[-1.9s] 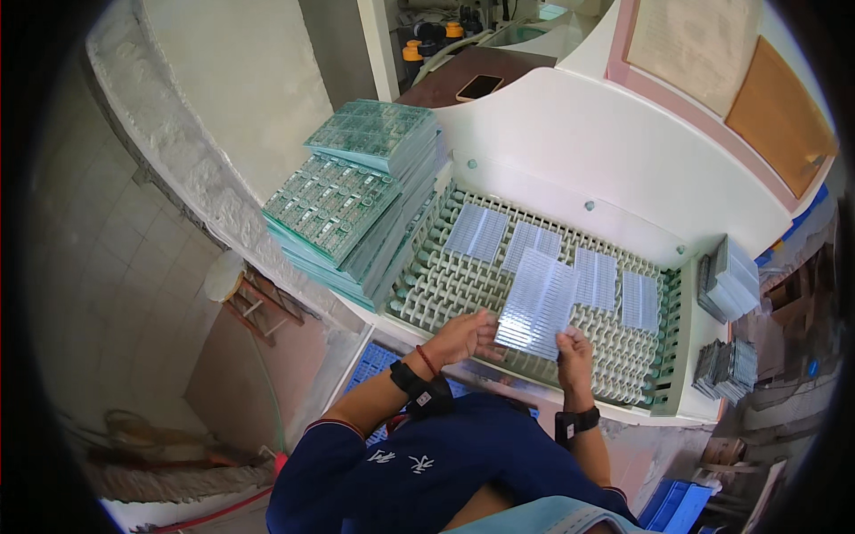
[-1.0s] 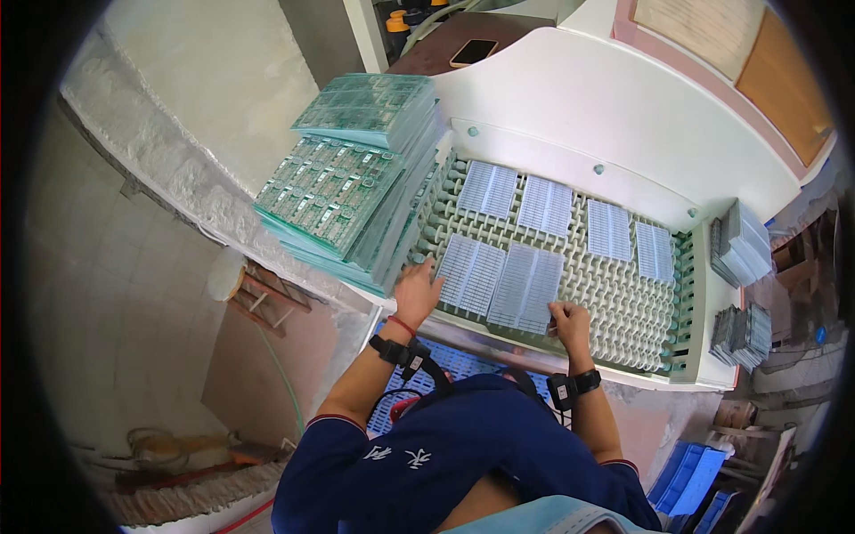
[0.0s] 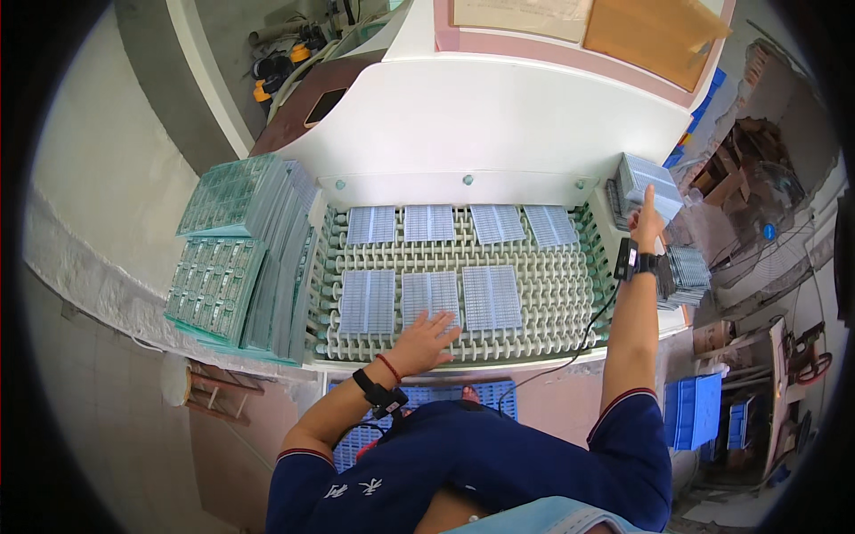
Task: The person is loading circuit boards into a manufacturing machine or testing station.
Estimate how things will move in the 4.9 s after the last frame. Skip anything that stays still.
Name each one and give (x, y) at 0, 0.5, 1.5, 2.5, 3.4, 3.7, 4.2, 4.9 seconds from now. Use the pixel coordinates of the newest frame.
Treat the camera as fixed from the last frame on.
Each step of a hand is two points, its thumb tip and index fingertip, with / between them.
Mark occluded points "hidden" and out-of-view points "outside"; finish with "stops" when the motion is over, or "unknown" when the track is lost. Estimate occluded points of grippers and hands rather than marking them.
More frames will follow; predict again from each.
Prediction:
pale blue circuit board: (430, 300) (400, 233) stops
pale blue circuit board: (651, 186) (630, 202) (528, 250) stops
bunch of pale blue circuit boards: hidden hidden (648, 188) (655, 189) (389, 324) (375, 343) (355, 360) (363, 360)
pale blue circuit board: hidden hidden hidden hidden hidden hidden (396, 309) (342, 299)
left hand: (450, 355)/(457, 329) (461, 356)/(464, 328) (465, 341)/(463, 310) (418, 344)/(410, 321) (365, 337)/(373, 324) (357, 358)/(360, 340) (329, 366)/(341, 355) (342, 365)/(350, 352)
right hand: (650, 188)/(641, 208) (634, 239)/(630, 249) (577, 250)/(589, 249) (657, 204)/(655, 210) (420, 348)/(414, 350) (409, 362)/(410, 362) (446, 316)/(449, 326) (407, 357)/(411, 364)

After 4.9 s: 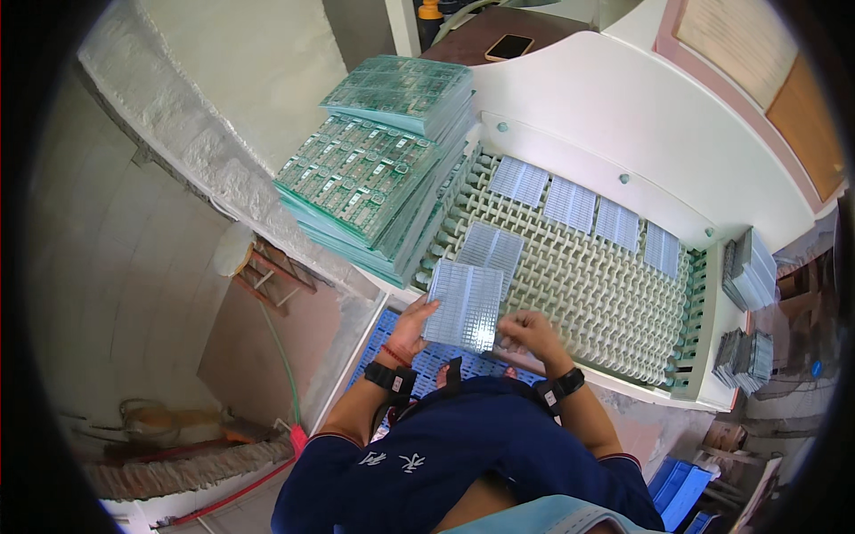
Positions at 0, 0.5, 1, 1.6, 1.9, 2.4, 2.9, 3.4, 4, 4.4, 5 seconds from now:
bunch of pale blue circuit boards: (464, 306) (465, 297) (468, 299) (487, 302) (494, 301) (512, 301) (495, 298) (492, 300) (483, 305) (452, 305) (459, 305)
pale blue circuit board: hidden (556, 282) (582, 210) stops
pale blue circuit board: hidden hidden (608, 293) (629, 225) stops
pale blue circuit board: hidden hidden hidden hidden hidden hidden (661, 282) (666, 262) stops
pale blue circuit board: hidden hidden hidden hidden hidden hidden hidden hidden hidden (541, 258) (524, 212)
left hand: (437, 302)/(448, 293) (445, 299)/(451, 289) (435, 294)/(449, 289) (459, 300)/(468, 291) (468, 303)/(475, 293) (485, 303)/(491, 292) (469, 302)/(476, 289) (464, 304)/(471, 291) (454, 307)/(462, 296) (421, 299)/(436, 295) (430, 301)/(443, 295)
right hand: (504, 321)/(502, 328) (565, 307)/(560, 313) (621, 319)/(622, 320) (553, 303)/(563, 283) (529, 326)/(534, 326) (533, 333)/(533, 338) (663, 309)/(658, 313) (597, 311)/(599, 309) (518, 329)/(517, 332) (552, 294)/(549, 297) (507, 313)/(504, 318)

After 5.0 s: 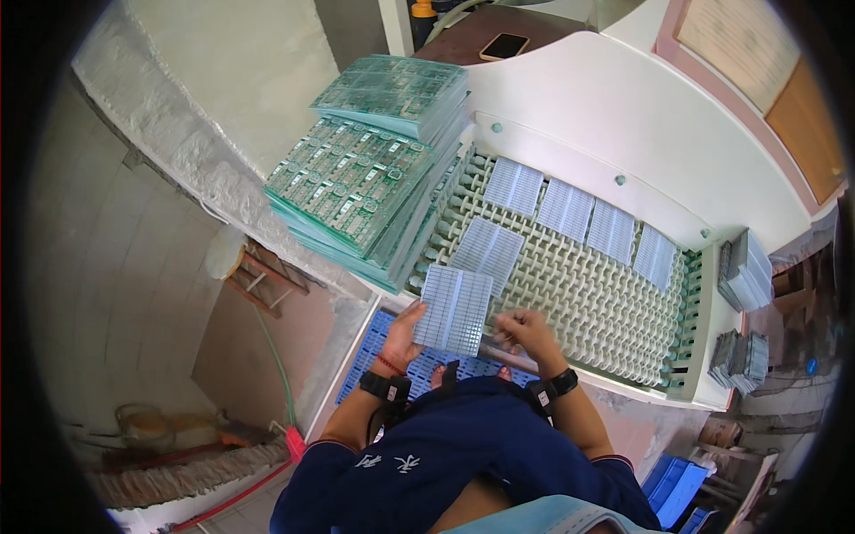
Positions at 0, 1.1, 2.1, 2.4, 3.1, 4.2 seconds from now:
bunch of pale blue circuit boards: (453, 310) (474, 306) (492, 299) (495, 302) (487, 303) (502, 317)
pale blue circuit board: hidden hidden hidden hidden (614, 274) (628, 232)
left hand: (423, 305)/(437, 299) (441, 298)/(454, 296) (465, 298)/(475, 293) (468, 300)/(477, 293) (464, 304)/(471, 294) (468, 311)/(485, 308)
right hand: (501, 316)/(499, 322) (535, 318)/(534, 320) (512, 334)/(531, 306) (525, 322)/(527, 313) (629, 285)/(624, 293) (545, 333)/(541, 334)

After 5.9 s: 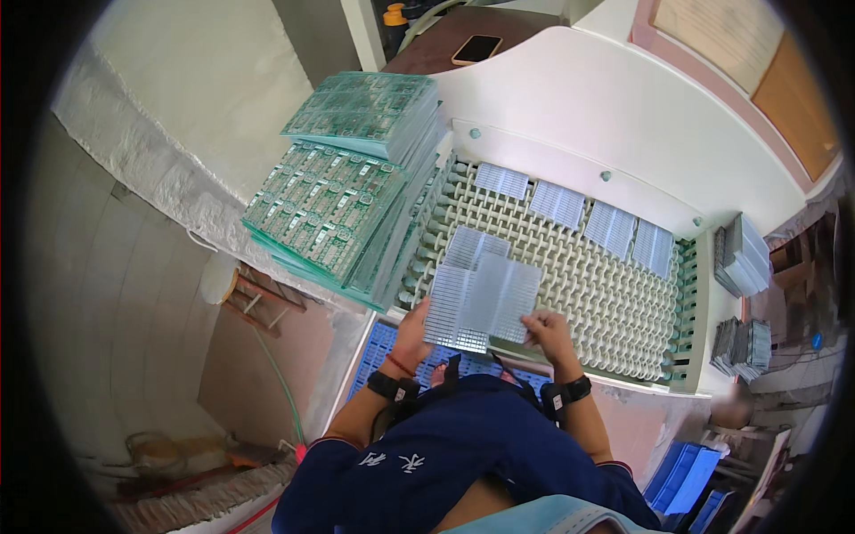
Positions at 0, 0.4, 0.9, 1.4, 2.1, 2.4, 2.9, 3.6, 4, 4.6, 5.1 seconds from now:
bunch of pale blue circuit boards: (457, 310) (469, 310) (482, 310) (504, 309) (519, 300) (503, 299) (490, 302) (477, 304) (491, 306) (476, 305) (458, 292)
pale blue circuit board: (501, 298) (540, 285) (555, 258) (555, 258) (555, 258) (555, 258) (566, 242) (579, 211) stops
pale blue circuit board: hidden hidden (562, 294) (634, 233) stops
pale blue circuit board: hidden hidden hidden hidden (578, 303) (653, 294) (668, 272) stops
pale blue circuit board: hidden hidden hidden hidden hidden hidden hidden (751, 255) (753, 252) (756, 249) (768, 264)
pale blue circuit board: hidden hidden hidden hidden hidden hidden hidden hidden (752, 252) (756, 249) (768, 264)
pale blue circuit board: hidden hidden hidden hidden hidden hidden hidden hidden (753, 252) (757, 249) (768, 265)
left hand: (430, 303)/(444, 300) (436, 304)/(447, 300) (449, 303)/(460, 299) (466, 298)/(476, 296) (481, 296)/(492, 296) (464, 293)/(477, 292) (450, 297)/(462, 295) (438, 303)/(451, 299) (449, 301)/(462, 298) (436, 304)/(448, 299) (429, 297)/(425, 289)
right hand: (523, 319)/(523, 329) (553, 310)/(558, 316) (573, 316)/(568, 322) (572, 321)/(580, 320) (581, 320)/(575, 324) (655, 313)/(653, 315) (553, 274)/(556, 254) (693, 251)/(699, 256) (740, 253)/(750, 271) (741, 248)/(754, 274) (759, 282)/(756, 273)

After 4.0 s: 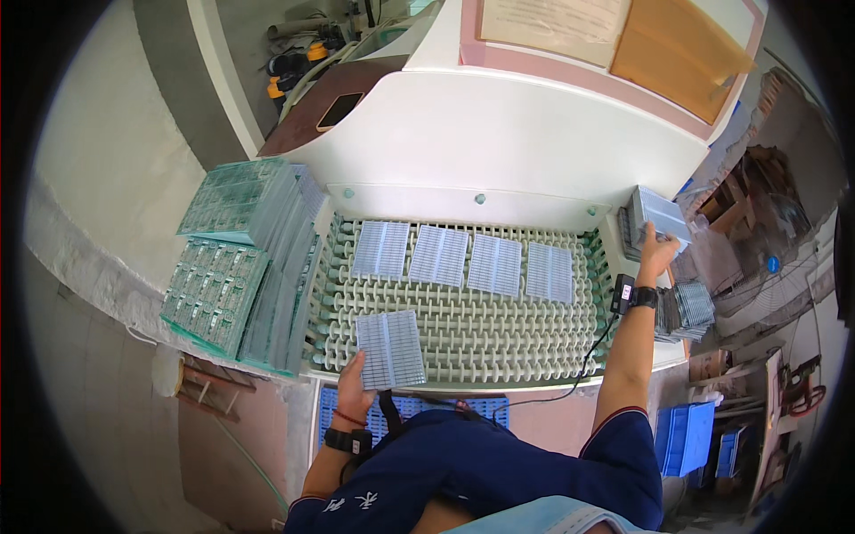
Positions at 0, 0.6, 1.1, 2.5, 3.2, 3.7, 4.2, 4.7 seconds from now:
bunch of pale blue circuit boards: (390, 350) (378, 352) (361, 343) (360, 312) stops
pale blue circuit board: (663, 219) (667, 214) (689, 223) (441, 328) (438, 318) (436, 309) (437, 300) (420, 246)
pale blue circuit board: (663, 219) (667, 214) (689, 223) (452, 324) (499, 315) (499, 309) (496, 292) (496, 292)
pale blue circuit board: (663, 219) (667, 214) (687, 224) (448, 323) (551, 316) (552, 309) (549, 293) (549, 293)
left hand: (360, 353)/(372, 348) (349, 358)/(361, 351) (344, 353)/(340, 346) (397, 370)/(397, 342) (437, 370)/(444, 340) (483, 372)/(495, 342) (452, 352)/(448, 316) (435, 355)/(428, 320)
right hand: (649, 225)/(667, 237) (649, 219)/(673, 238) (685, 243)/(679, 236) (486, 342)/(489, 348) (582, 337)/(577, 339) (538, 340)/(550, 324) (548, 320)/(558, 309) (641, 229)/(654, 240)

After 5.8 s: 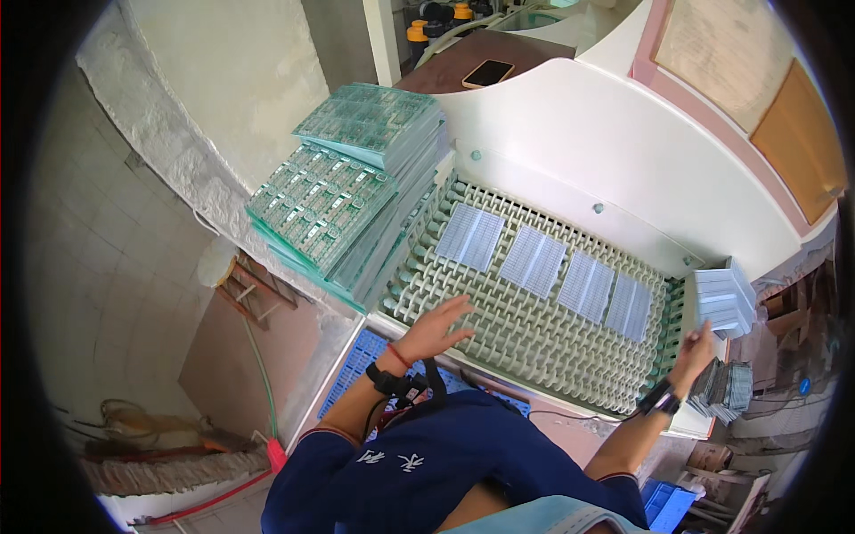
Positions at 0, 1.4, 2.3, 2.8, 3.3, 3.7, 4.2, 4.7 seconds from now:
bunch of pale blue circuit boards: (721, 299) (430, 312) (430, 328) (425, 315) stops
pale blue circuit board: hidden (479, 293) (455, 270) stops
pale blue circuit board: hidden hidden hidden (502, 314) (510, 310) (513, 309) (512, 299) (515, 286)
left hand: (471, 334)/(471, 308) (408, 319)/(419, 311) (400, 323)/(417, 321) (405, 317)/(415, 311) stops
right hand: (708, 324)/(702, 329) (509, 330)/(506, 334) (474, 338)/(469, 344) (524, 336)/(519, 342) (527, 333)/(529, 342) (532, 329)/(533, 338) (517, 331)/(539, 314) (526, 325)/(536, 315)

